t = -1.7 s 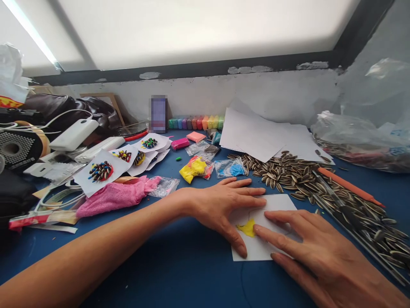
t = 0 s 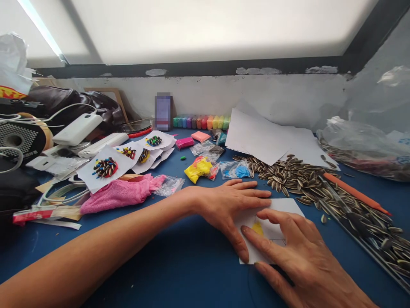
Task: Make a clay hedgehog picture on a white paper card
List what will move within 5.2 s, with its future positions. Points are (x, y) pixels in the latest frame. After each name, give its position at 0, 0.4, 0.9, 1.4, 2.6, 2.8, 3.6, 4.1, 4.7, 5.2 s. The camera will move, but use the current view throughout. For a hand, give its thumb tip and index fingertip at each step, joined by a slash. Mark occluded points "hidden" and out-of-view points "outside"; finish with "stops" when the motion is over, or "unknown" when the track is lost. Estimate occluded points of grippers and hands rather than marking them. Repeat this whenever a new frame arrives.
right hand: (259, 256)/(246, 231) (267, 250)/(248, 233) (265, 253)/(245, 241) (271, 250)/(251, 231) (277, 250)/(266, 248) (275, 253)/(262, 250) (276, 249)/(254, 243) (278, 250)/(253, 241) (281, 252)/(255, 239) (271, 251)/(250, 233)

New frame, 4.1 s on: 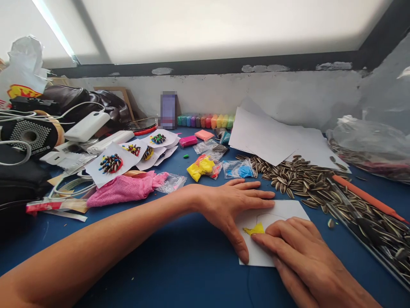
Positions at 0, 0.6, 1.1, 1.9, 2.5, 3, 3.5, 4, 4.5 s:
right hand: (281, 253)/(255, 243) (283, 255)/(256, 241) (273, 254)/(251, 234) (260, 261)/(245, 232) (273, 251)/(255, 238) (273, 254)/(256, 243) (293, 252)/(263, 241) (284, 252)/(254, 235) (267, 256)/(246, 232)

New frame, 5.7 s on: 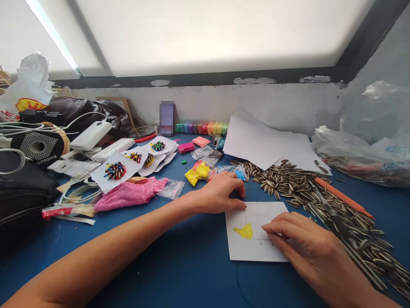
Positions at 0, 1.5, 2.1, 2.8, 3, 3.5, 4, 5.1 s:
left hand: (246, 207)/(242, 199) (244, 247)/(261, 206) (245, 248)/(260, 206) (245, 249)/(260, 204) (245, 249)/(260, 205) (244, 248)/(260, 205) (245, 248)/(259, 208) (245, 248)/(259, 209)
right hand: (273, 229)/(265, 235) (253, 217)/(256, 228) (252, 213)/(255, 226) (280, 230)/(266, 231) (276, 233)/(253, 225) (259, 221)/(260, 232) (252, 219)/(256, 231) (257, 209)/(252, 215)

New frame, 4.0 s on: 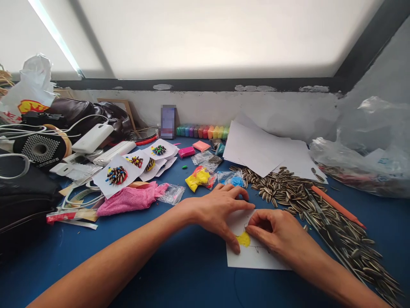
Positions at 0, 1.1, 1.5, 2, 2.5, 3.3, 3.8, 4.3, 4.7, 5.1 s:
left hand: (242, 255)/(257, 215) (242, 255)/(256, 216) (244, 220)/(253, 206) (244, 214)/(253, 205) (244, 214)/(253, 206) (244, 222)/(253, 208) (244, 222)/(251, 209) (246, 222)/(249, 211) (245, 215)/(250, 211) (249, 225)/(251, 214)
right hand: (249, 226)/(253, 238) (254, 217)/(249, 222) (263, 225)/(256, 235) (266, 240)/(245, 233) (269, 238)/(246, 230) (266, 239)/(244, 232) (273, 240)/(254, 237) (271, 248)/(249, 241) (270, 252)/(246, 243) (269, 255)/(256, 261)

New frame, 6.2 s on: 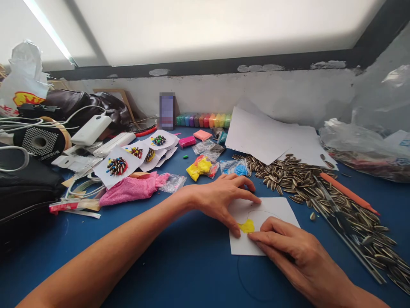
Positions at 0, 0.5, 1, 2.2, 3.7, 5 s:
left hand: (243, 238)/(262, 208) (241, 237)/(260, 206) (239, 238)/(260, 207) (249, 201)/(259, 199) stops
right hand: (260, 238)/(244, 240) (256, 238)/(246, 247) (256, 241)/(241, 241) (269, 255)/(250, 242) (252, 245)/(237, 231) (252, 246)/(240, 229)

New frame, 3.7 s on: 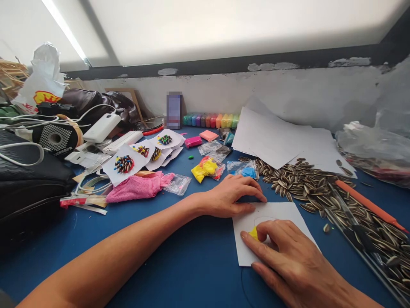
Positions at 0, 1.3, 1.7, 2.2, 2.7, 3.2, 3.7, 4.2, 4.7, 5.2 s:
white paper card with hedgehog outline and yellow clay: (271, 234) (271, 234) (271, 234) (271, 234) (271, 234) (271, 235) (270, 236) (270, 237) (271, 239) (275, 249)
left hand: (255, 209)/(266, 206) (257, 208)/(266, 206) (256, 209)/(266, 206) (256, 208)/(266, 205) (257, 210)/(266, 207) (256, 209)/(266, 205) (244, 205)/(243, 204) (239, 204)/(240, 208) (243, 209)/(244, 211) (258, 203)/(262, 210)
right hand: (257, 255)/(242, 239) (258, 256)/(245, 236) (268, 261)/(254, 232) (272, 262)/(260, 231) (281, 254)/(266, 224) (277, 247)/(269, 214) (282, 240)/(274, 210) (287, 243)/(276, 218) (288, 243)/(276, 219) (288, 249)/(272, 241)

